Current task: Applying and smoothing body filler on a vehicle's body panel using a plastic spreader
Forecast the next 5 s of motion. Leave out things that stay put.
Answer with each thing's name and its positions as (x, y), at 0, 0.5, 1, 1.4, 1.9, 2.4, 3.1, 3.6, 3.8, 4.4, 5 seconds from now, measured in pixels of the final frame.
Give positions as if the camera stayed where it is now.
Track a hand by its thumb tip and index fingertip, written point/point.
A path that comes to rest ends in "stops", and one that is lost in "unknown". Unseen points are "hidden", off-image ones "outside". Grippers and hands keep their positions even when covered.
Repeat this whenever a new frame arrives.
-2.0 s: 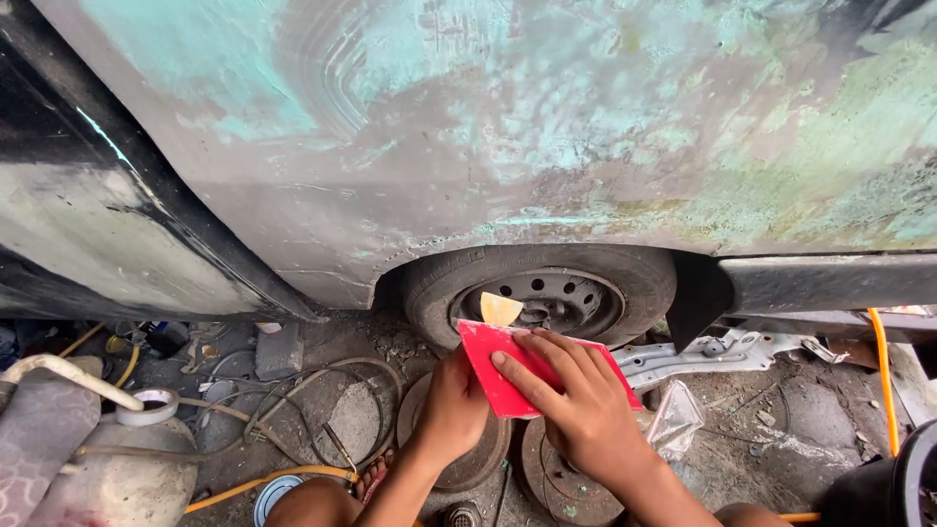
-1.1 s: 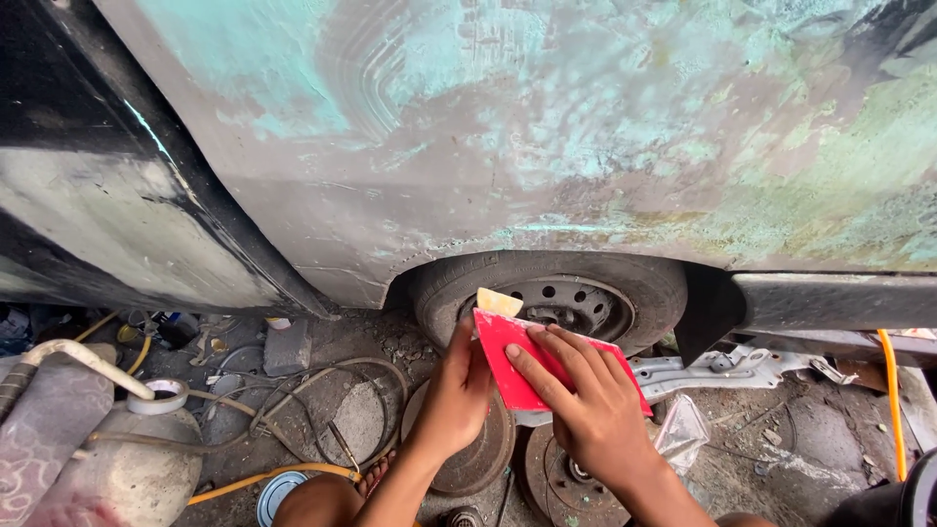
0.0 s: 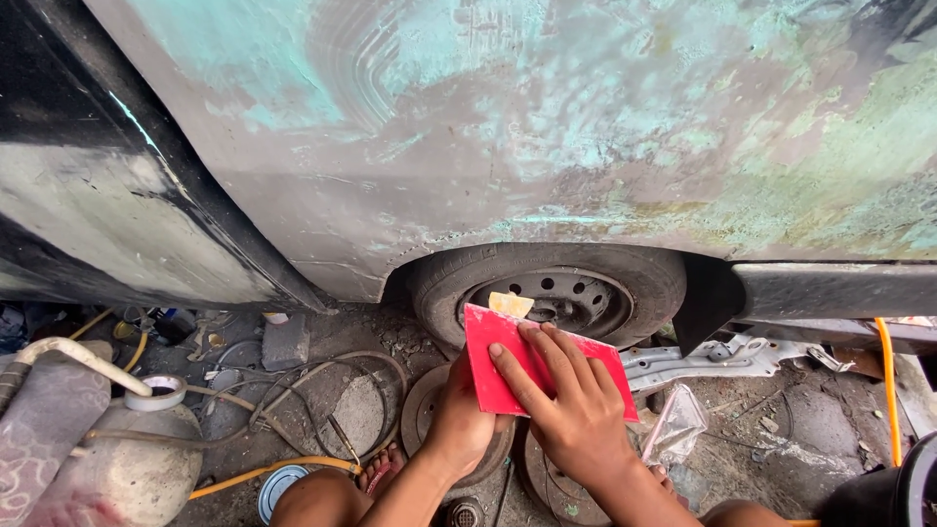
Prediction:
red rectangular plastic spreader: (548, 366) (547, 364) (550, 363) (553, 362) (551, 358) (549, 321) (612, 361) (607, 381) (600, 381) (606, 335) (664, 312)
small yellow putty knife: (509, 306) (512, 307) (516, 306) (519, 306) (526, 308) (546, 359) (519, 318) (554, 356) (561, 370) (533, 349) (538, 380)
left hand: (519, 369)/(510, 327) (519, 371)/(514, 335) (522, 374)/(520, 342) (521, 375)/(523, 347) (518, 369)/(520, 325) (548, 381)/(549, 336) (497, 341)/(513, 306) (540, 369)/(534, 389) (546, 380)/(544, 387) (522, 363)/(511, 375) (525, 383)/(521, 410)
right hand: (538, 384)/(498, 348) (538, 383)/(499, 342) (538, 380)/(503, 341) (542, 380)/(506, 340) (557, 369)/(518, 330) (585, 347)/(548, 307) (622, 323)/(624, 317) (607, 308)/(592, 324) (601, 312)/(591, 326) (629, 305)/(631, 292) (701, 293)/(707, 278)

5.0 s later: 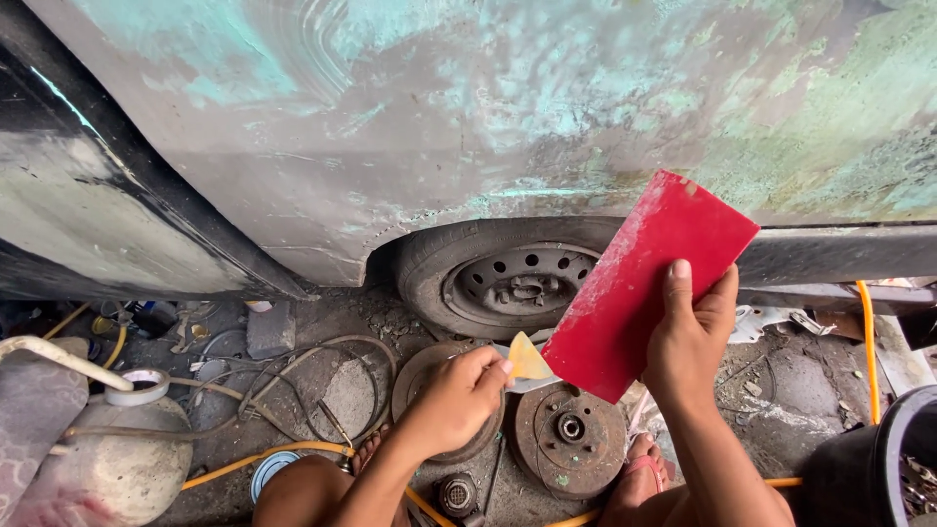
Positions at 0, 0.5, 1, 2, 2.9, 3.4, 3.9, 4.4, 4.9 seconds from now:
red rectangular plastic spreader: (649, 287) (626, 303) (566, 339) (558, 362) (604, 336) (618, 349) (620, 363) (599, 338) (566, 330)
small yellow putty knife: (523, 360) (536, 342) (521, 324) (451, 280) (497, 308) (495, 313) (508, 334) (491, 313) (490, 310)
left hand: (509, 364)/(506, 391) (520, 347)/(529, 377) (506, 336)/(512, 365) (424, 300)/(454, 317) (478, 322)/(466, 361) (473, 324)/(469, 356) (489, 343)/(482, 347) (475, 335)/(467, 341) (472, 337)/(475, 344)
right hand: (685, 265)/(691, 250) (657, 279)/(661, 268) (585, 307)/(584, 293) (551, 323)/(560, 321) (595, 286)/(634, 316) (613, 286)/(625, 310) (608, 303)/(591, 303) (587, 304)/(599, 312) (570, 326)/(572, 317)

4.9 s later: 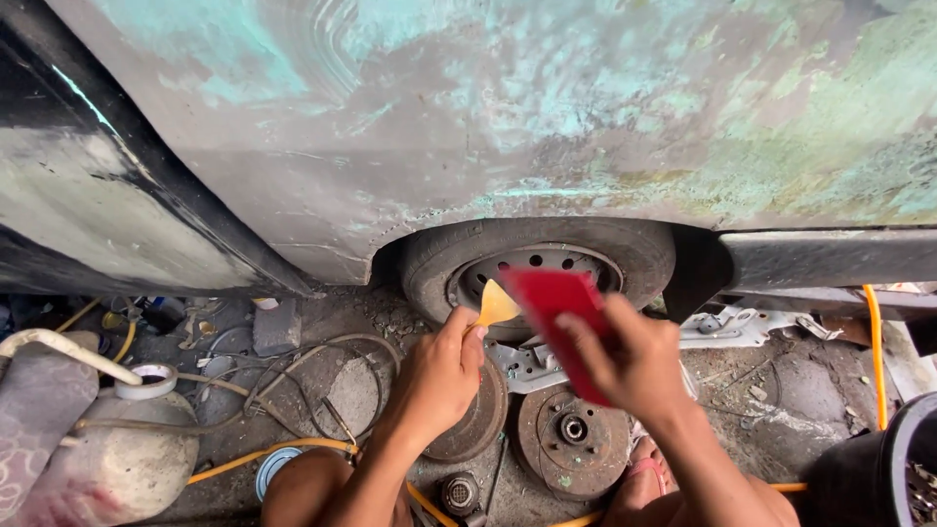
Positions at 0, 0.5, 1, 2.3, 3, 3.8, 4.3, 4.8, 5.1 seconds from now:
red rectangular plastic spreader: (568, 328) (545, 327) (570, 336) (617, 270) (602, 286) (561, 309) (554, 316) (514, 351) (535, 343)
small yellow putty knife: (493, 307) (498, 328) (501, 303) (500, 314) (513, 318) (505, 310) (499, 305) (425, 269) (441, 277)
left hand: (475, 334)/(478, 342) (486, 345)/(491, 348) (484, 321)/(494, 334) (483, 327)/(499, 346) (498, 325)/(502, 357) (489, 321)/(499, 351) (482, 314)/(492, 350) (407, 288)/(431, 315) (406, 296)/(449, 308)
right hand: (572, 324)/(574, 315) (550, 332)/(564, 326) (583, 288)/(576, 281) (608, 289)/(621, 275) (603, 292)/(617, 276) (558, 320)/(564, 300) (552, 329)/(553, 304) (523, 364)/(510, 323) (534, 340)/(532, 308)

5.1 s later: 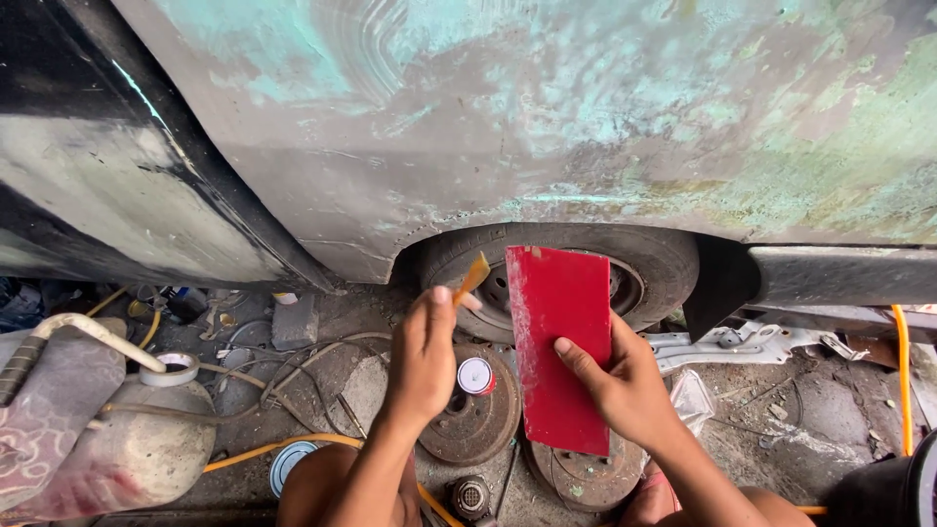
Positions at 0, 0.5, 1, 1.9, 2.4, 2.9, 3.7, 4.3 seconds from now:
red rectangular plastic spreader: (562, 348) (515, 347) (555, 292) (528, 338) (615, 266) (783, 73) (602, 173) (573, 191)
small yellow putty knife: (471, 278) (475, 277) (562, 343) (498, 282) (562, 337) (449, 265) (436, 254) (444, 257)
left hand: (437, 295)/(477, 310) (451, 302)/(487, 327) (541, 358)/(536, 396) (484, 310)/(517, 330) (546, 357)/(553, 378) (453, 293)/(450, 305) (429, 277)/(454, 292) (437, 281)/(464, 296)
right hand: (561, 345)/(559, 312) (556, 371)/(506, 335) (578, 328)/(567, 285) (561, 357)/(524, 324) (614, 294)/(624, 258) (783, 153)/(804, 65) (632, 219)/(622, 156) (556, 205)/(508, 164)

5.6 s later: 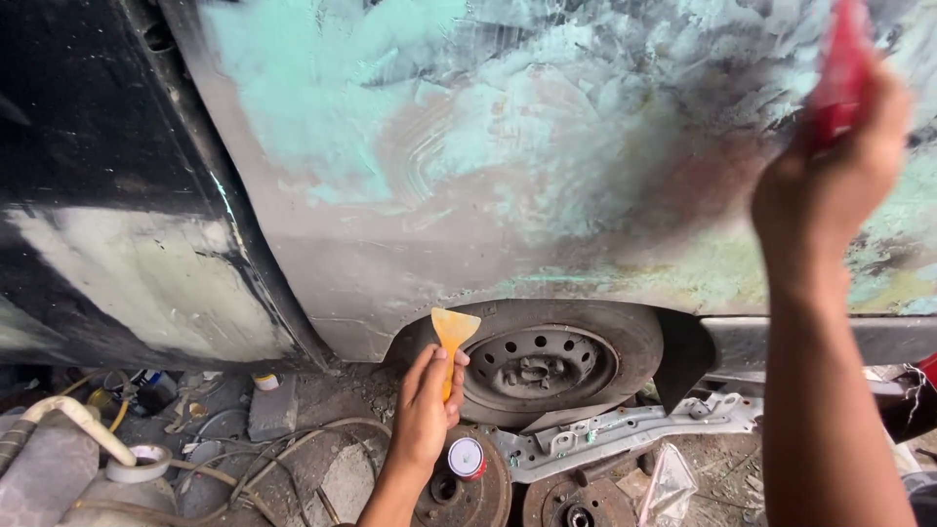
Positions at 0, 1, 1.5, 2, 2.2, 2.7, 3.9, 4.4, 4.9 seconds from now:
red rectangular plastic spreader: (840, 70) (443, 105) (561, 65) (580, 75) (580, 94) (546, 86) (512, 36) (477, 1) outside
small yellow putty knife: (452, 332) (485, 337) (511, 355) (499, 353) (495, 354) (511, 363) (529, 353) (537, 355) (543, 354)
left hand: (443, 354)/(468, 363) (477, 357)/(495, 374) (498, 373)/(516, 393) (482, 371)/(499, 393) (477, 373)/(492, 397) (495, 380)/(511, 403) (510, 370)/(526, 395) (518, 373)/(532, 397) (523, 372)/(540, 396)
right hand: (823, 121)/(855, 55) (418, 93)/(393, 41) (537, 34)/(576, 15) (568, 51)/(589, 32) (560, 66)/(590, 24) (543, 56)/(566, 24) (530, 30)/outside (521, 19)/outside (479, 7)/outside

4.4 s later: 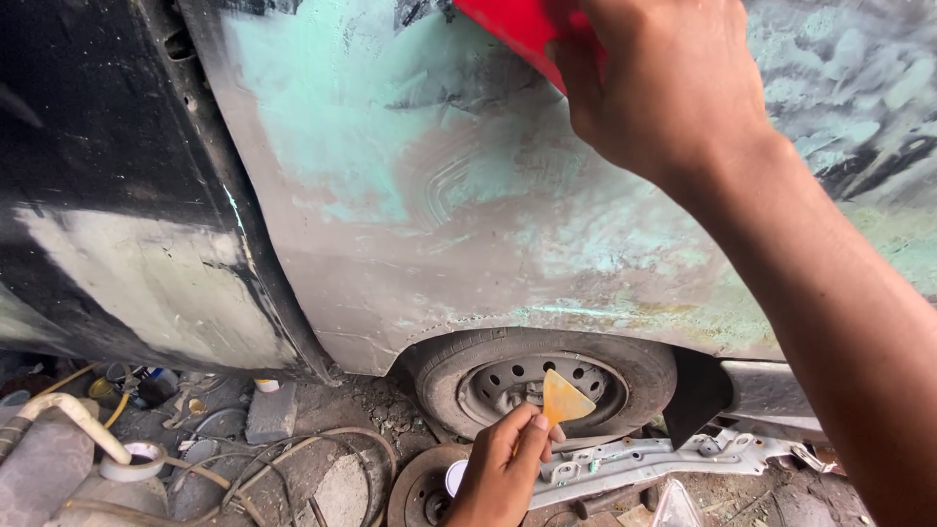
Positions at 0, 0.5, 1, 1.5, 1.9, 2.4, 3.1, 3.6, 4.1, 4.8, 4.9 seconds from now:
red rectangular plastic spreader: (534, 29) (499, 18) (479, 16) (438, 70) (357, 116) (404, 191) (603, 78) (590, 89) (531, 58) (473, 27) (476, 22)
small yellow putty knife: (562, 400) (568, 400) (568, 399) (553, 397) (572, 412) (559, 411) (544, 401) (568, 418) (600, 424) (604, 420) (600, 417)
left hand: (541, 418)/(555, 446) (547, 417)/(563, 444) (550, 415)/(564, 441) (536, 413)/(549, 442) (560, 425)/(572, 451) (541, 424)/(552, 452) (527, 419)/(537, 445) (544, 429)/(557, 458) (576, 436)/(588, 466) stops
right hand: (581, 50)/(587, 23) (536, 36)/(538, 9) (487, 57)/(455, 33) (441, 65)/(365, 53) (312, 85)/(283, 79) (441, 219)/(439, 205) (601, 67)/(599, 32) (583, 57)/(590, 42) unknown

